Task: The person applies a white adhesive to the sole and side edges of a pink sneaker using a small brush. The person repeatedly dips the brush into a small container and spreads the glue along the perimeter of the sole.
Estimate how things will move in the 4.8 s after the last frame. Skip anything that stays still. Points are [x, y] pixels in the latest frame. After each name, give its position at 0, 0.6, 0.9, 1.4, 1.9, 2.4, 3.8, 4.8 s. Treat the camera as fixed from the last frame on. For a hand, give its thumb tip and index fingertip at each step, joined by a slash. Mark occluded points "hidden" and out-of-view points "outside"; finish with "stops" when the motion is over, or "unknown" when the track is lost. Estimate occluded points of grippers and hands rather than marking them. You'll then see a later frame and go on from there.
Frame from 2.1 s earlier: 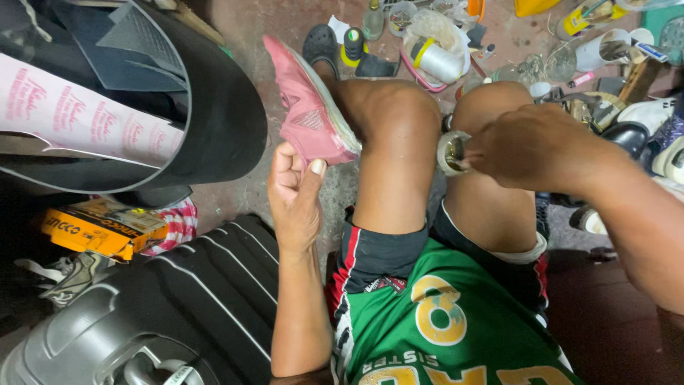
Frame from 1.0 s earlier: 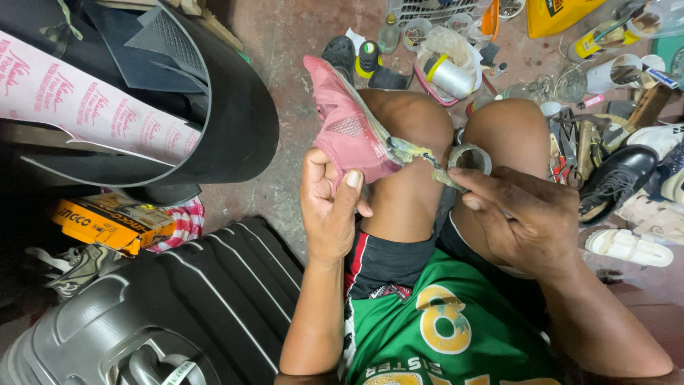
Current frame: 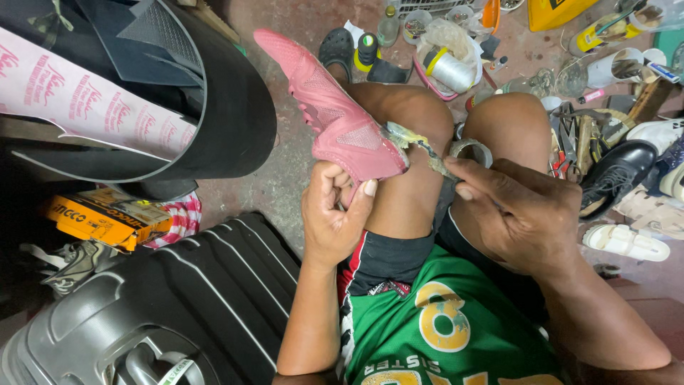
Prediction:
pink sneaker: [336, 115] [337, 117] [341, 122] [329, 112] [334, 121] [344, 127] [304, 128] [320, 140]
small glue-covered brush: [445, 168] [441, 172] [440, 173] [438, 164] [438, 171] [437, 176] [469, 168] [455, 194]
left hand: [369, 182]/[356, 164] [356, 166]/[344, 151] [352, 163]/[342, 151] [362, 177]/[350, 153] [351, 162]/[341, 150] [336, 158]/[332, 145] [318, 160]/[303, 148] [289, 143]/[278, 109]
right hand: [462, 186]/[457, 156] [461, 192]/[454, 162] [460, 195]/[456, 168] [453, 182]/[448, 153] [452, 191]/[447, 161] [447, 192]/[445, 167] [481, 166]/[497, 173] [471, 211]/[478, 179]

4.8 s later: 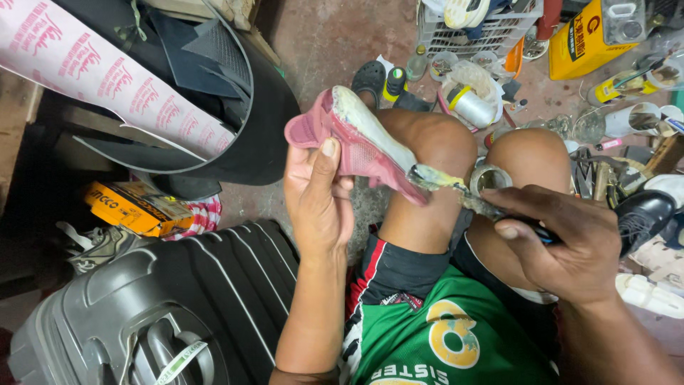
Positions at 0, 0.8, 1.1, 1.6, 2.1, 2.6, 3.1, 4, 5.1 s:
pink sneaker: [358, 144] [399, 163] [406, 165] [413, 168] [398, 155] [394, 150] [396, 154] [392, 150] [362, 147]
small glue-covered brush: [479, 203] [483, 213] [476, 201] [473, 190] [476, 158] [454, 156] [452, 161] [454, 170] [534, 195]
left hand: [332, 143]/[323, 114] [369, 159]/[364, 134] [376, 161]/[369, 135] [387, 163]/[381, 135] [376, 158]/[373, 136] [379, 153]/[374, 130] [375, 151]/[370, 120] [352, 143]/[354, 124] [306, 149]/[305, 123]
right hand: [493, 220]/[502, 191] [497, 226]/[498, 202] [492, 216]/[490, 191] [482, 204]/[484, 180] [489, 181]/[491, 153] [460, 171]/[464, 146] [467, 176]/[467, 151] [466, 190]/[468, 160] [547, 207]/[538, 176]

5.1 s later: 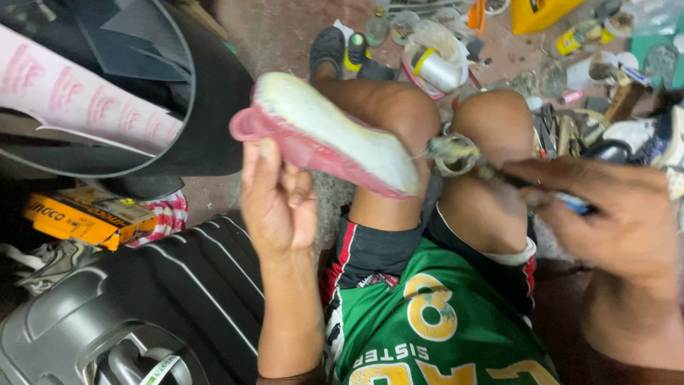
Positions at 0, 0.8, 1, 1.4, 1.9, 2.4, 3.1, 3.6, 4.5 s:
pink sneaker: [326, 137] [294, 151] [311, 155] [319, 159] [330, 175] [339, 189] [264, 146] [300, 151] [340, 141]
small glue-covered brush: [508, 179] [507, 161] [487, 186] [441, 181] [439, 155] [397, 171] [538, 151] [519, 176] [495, 208]
left hand: [264, 144]/[261, 114] [302, 177]/[283, 140] [323, 186]/[304, 140] [331, 191]/[312, 151] [336, 209]/[318, 184] [290, 198]/[299, 147] [271, 177]/[240, 145] [317, 180]/[300, 156] [310, 128]/[299, 114]
right hand: [521, 190]/[511, 158] [531, 170]/[514, 149] [513, 198]/[512, 170] [457, 195]/[457, 165] [458, 171]/[458, 143] [426, 189]/[416, 161] [556, 165]/[548, 136] [463, 161]/[470, 162] [521, 212]/[511, 192]

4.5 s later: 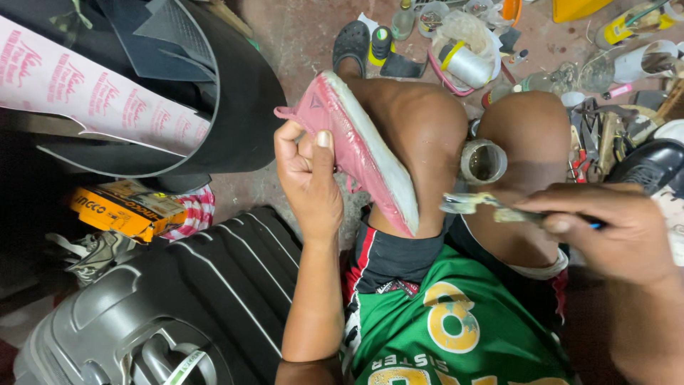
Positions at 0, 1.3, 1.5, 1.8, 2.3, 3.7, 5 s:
pink sneaker: [355, 148] [365, 140] [366, 142] [366, 147] [357, 141] [339, 133] [341, 139]
small glue-covered brush: [520, 214] [465, 208] [461, 203] [459, 182] [442, 179] [439, 196] [449, 213]
left hand: [324, 135]/[314, 121] [343, 135]/[323, 126] [346, 138]/[328, 129] [345, 144]/[325, 136] [337, 139]/[317, 132] [313, 127]/[297, 120] [307, 143]/[291, 131]
right hand: [549, 219]/[538, 198] [480, 225]/[478, 201] [475, 217]/[473, 193] [475, 196]/[470, 173] [460, 198]/[453, 172] [458, 220]/[450, 194] [467, 222]/[459, 201]

